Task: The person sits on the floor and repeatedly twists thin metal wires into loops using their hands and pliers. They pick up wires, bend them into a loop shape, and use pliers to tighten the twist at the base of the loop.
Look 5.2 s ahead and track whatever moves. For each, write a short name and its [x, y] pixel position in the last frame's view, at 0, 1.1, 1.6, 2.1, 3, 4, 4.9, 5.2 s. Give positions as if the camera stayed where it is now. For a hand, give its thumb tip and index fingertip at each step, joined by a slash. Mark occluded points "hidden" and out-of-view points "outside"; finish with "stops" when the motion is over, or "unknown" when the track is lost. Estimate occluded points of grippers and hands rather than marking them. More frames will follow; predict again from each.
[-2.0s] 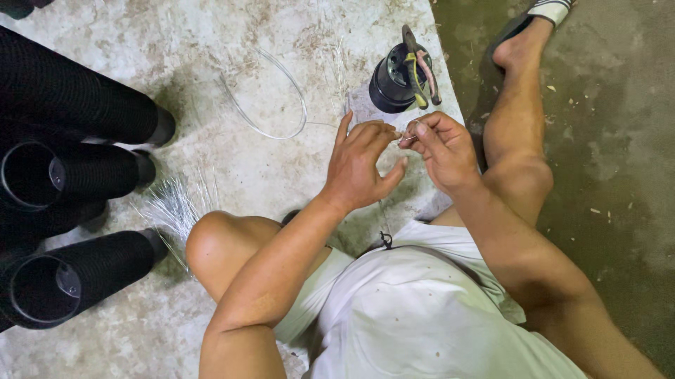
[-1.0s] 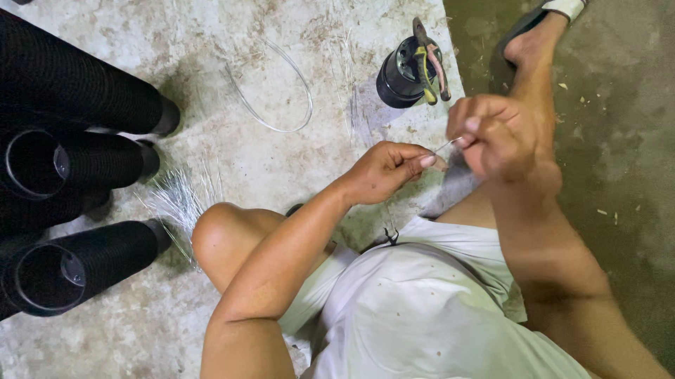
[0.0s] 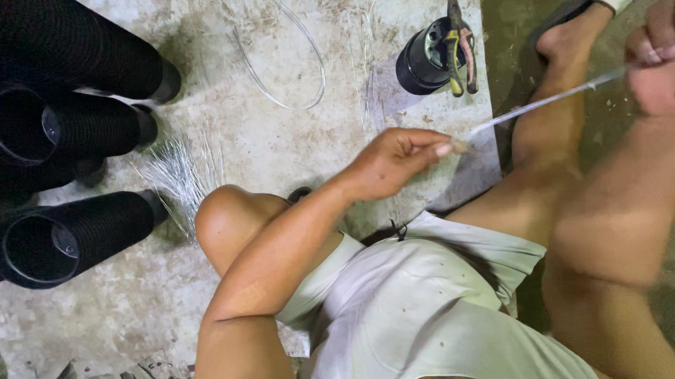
bunch of thin metal wires: [538, 104] outside outside outside outside [389, 29] [406, 41] [410, 57]
single thin metal wire: hidden [358, 7] [358, 7] [361, 49] [439, 78] [390, 51] hidden hidden
left hand: [448, 150]/[462, 150] [323, 35]/[343, 24] [325, 39]/[344, 27] [326, 39]/[345, 27] [360, 64]/[379, 51] [379, 71]/[400, 62] [392, 80]/[408, 78] [393, 88]/[407, 90]

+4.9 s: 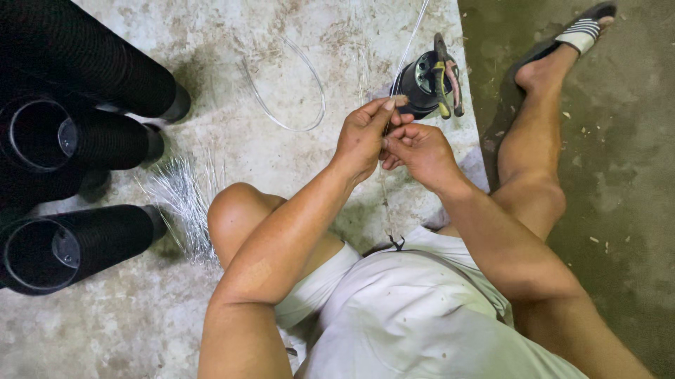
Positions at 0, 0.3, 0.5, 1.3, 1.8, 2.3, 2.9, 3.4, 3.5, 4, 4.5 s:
bunch of thin metal wires: [401, 72] [405, 85] [447, 54] [465, 89] [472, 85] [436, 122] [436, 131] [437, 129] [438, 130] [432, 139] [422, 139]
left hand: [389, 104]/[403, 103] [391, 110]/[403, 113] [397, 123]/[407, 129] [400, 141]/[409, 146] [391, 135]/[396, 135] [432, 134]/[430, 132] [431, 136]/[430, 133] [432, 136]/[433, 129] [430, 136]/[431, 128] [426, 145]/[427, 141] [417, 141]/[419, 139]
right hand: [386, 141]/[385, 147] [414, 132]/[408, 131] [496, 66]/[480, 63] [531, 44]/[517, 48] [528, 59]/[520, 58] [449, 120]/[443, 120] [444, 129]/[441, 132] [444, 131]/[441, 133] [452, 133]/[445, 133] [450, 133]/[448, 131] [425, 148]/[427, 147]

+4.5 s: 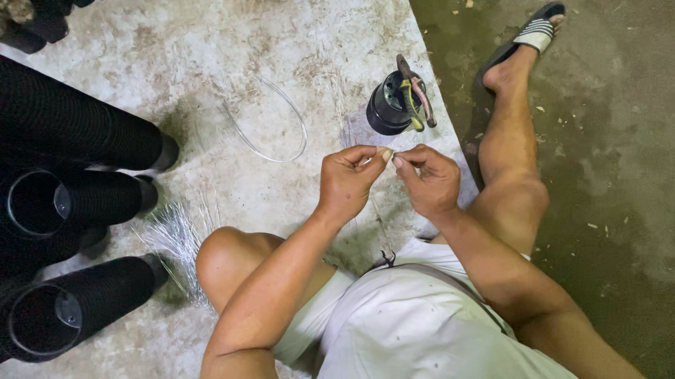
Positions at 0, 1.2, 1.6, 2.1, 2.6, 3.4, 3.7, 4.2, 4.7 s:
bunch of thin metal wires: [392, 154] [399, 171] [401, 165] [406, 185] [400, 174] [404, 183] [405, 194] [403, 185] [405, 192]
left hand: [387, 156]/[390, 154] [389, 176]/[391, 170] [396, 172]/[396, 166] [398, 191]/[401, 185] [386, 182]/[394, 172] [398, 188]/[400, 184] [400, 199]/[402, 194] [396, 190]/[394, 188] [399, 199]/[393, 195]
right hand: [397, 161]/[399, 160] [410, 182]/[407, 185] [410, 186]/[414, 185] [411, 178]/[408, 181] [409, 185]/[409, 191] [412, 184]/[415, 181] [407, 187]/[407, 192] [411, 195]/[413, 182] [413, 200]/[416, 192]

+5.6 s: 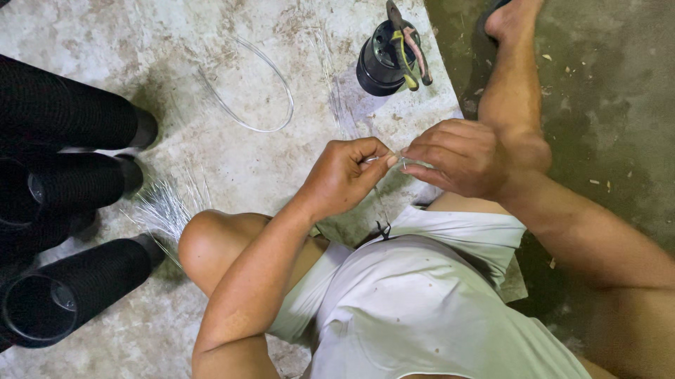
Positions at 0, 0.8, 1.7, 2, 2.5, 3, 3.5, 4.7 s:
bunch of thin metal wires: [399, 158] [404, 170] [395, 146] [385, 116] [343, 75] [378, 50] [381, 41] [407, 56]
pliers with yellow and pink handles: [406, 42] [406, 42] [406, 42] [406, 42] [406, 42] [393, 43] [387, 114] [348, 169]
left hand: [391, 161]/[388, 168] [386, 185]/[389, 179] [383, 150]/[382, 139] [395, 148]/[385, 131] [357, 124]/[359, 116] [349, 123]/[346, 116] [339, 121]/[341, 116] [356, 132]/[362, 142]
right hand: [406, 171]/[410, 155] [410, 167]/[412, 175] [435, 146]/[427, 153] [419, 132]/[409, 137] [404, 97]/[416, 84] [407, 79]/[425, 51] [413, 140]/[405, 131] [401, 181]/[394, 169]

